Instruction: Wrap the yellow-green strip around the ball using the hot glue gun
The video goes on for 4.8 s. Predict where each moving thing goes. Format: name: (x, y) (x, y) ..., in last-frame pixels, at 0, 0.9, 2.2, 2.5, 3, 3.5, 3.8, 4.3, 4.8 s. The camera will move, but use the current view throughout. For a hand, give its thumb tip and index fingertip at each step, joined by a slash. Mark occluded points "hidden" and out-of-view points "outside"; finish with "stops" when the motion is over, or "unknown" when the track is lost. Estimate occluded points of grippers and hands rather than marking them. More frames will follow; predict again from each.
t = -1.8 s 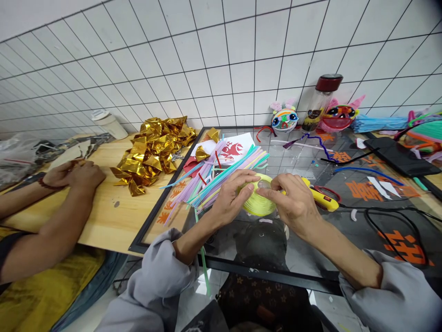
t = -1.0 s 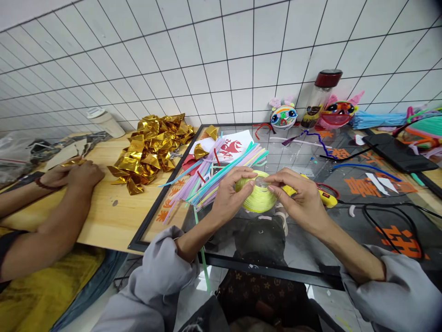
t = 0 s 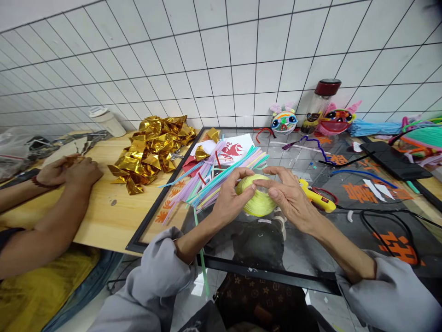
right hand: (268, 191)/(251, 185) (275, 182)/(260, 176) (273, 180)/(256, 178) (274, 179)/(256, 178) (274, 183)/(254, 178) (270, 188)/(252, 183) (275, 185)/(253, 181) (271, 186)/(252, 182) (276, 181)/(255, 179)

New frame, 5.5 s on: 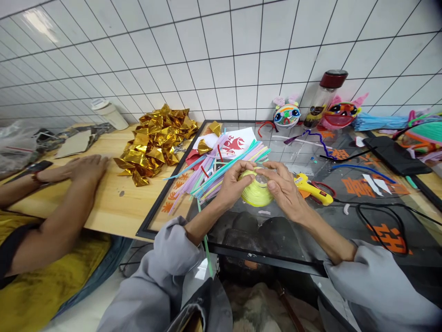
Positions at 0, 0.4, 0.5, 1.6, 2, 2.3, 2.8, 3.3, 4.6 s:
right hand: (268, 183)/(252, 173) (279, 177)/(259, 167) (274, 180)/(255, 173) (258, 188)/(258, 162) (271, 184)/(265, 174) (266, 193)/(257, 178) (263, 194)/(257, 176) (267, 189)/(257, 177) (263, 192)/(261, 178)

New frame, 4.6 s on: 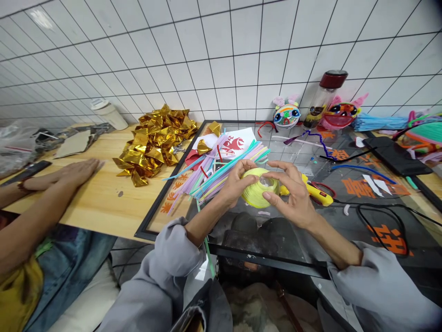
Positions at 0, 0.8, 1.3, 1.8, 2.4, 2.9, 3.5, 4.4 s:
yellow-green wrapped ball: (260, 188) (260, 188) (263, 187) (260, 181) (259, 179) (262, 184) (262, 189) (262, 191)
yellow hot glue gun: (312, 190) (312, 190) (312, 190) (312, 190) (301, 180) (312, 156) (309, 160) (310, 162)
left hand: (259, 179)/(254, 169) (257, 178)/(259, 176) (273, 204)/(266, 177) (267, 199)/(256, 168) (264, 197)/(254, 165) (263, 202)/(262, 168) (260, 208)/(266, 171) (258, 209)/(264, 174)
right hand: (263, 192)/(261, 178) (267, 187)/(266, 189) (270, 183)/(270, 187) (301, 164)/(307, 172) (301, 186)/(308, 181) (304, 166)/(318, 160) (297, 169)/(308, 162) (296, 171)/(305, 165)

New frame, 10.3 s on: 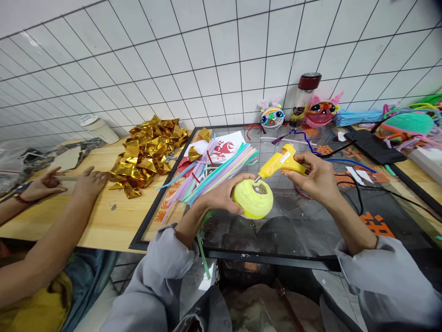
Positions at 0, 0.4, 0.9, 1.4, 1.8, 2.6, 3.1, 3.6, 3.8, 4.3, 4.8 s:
yellow hot glue gun: (282, 161) (280, 162) (282, 163) (281, 164) (285, 161) (288, 169) (293, 170) stops
right hand: (283, 171)/(291, 166) (281, 172)/(290, 168) (282, 173)/(291, 167) (281, 173)/(290, 169) (285, 171)/(293, 164) (289, 166)/(291, 163) (261, 186)/(256, 184) (262, 192)/(260, 194) stops

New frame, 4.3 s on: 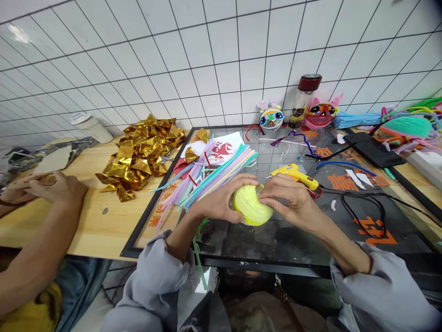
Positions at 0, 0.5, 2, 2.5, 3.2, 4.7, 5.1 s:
left hand: (246, 224)/(259, 186) (249, 224)/(262, 187) (255, 223)/(255, 192) (253, 219)/(257, 192) (249, 218)/(255, 200) stops
right hand: (260, 200)/(259, 202) (261, 199)/(259, 203) (258, 200)/(258, 203) (258, 201)/(257, 204) (258, 201)/(259, 203) (268, 197)/(258, 183) (274, 188)/(273, 164)

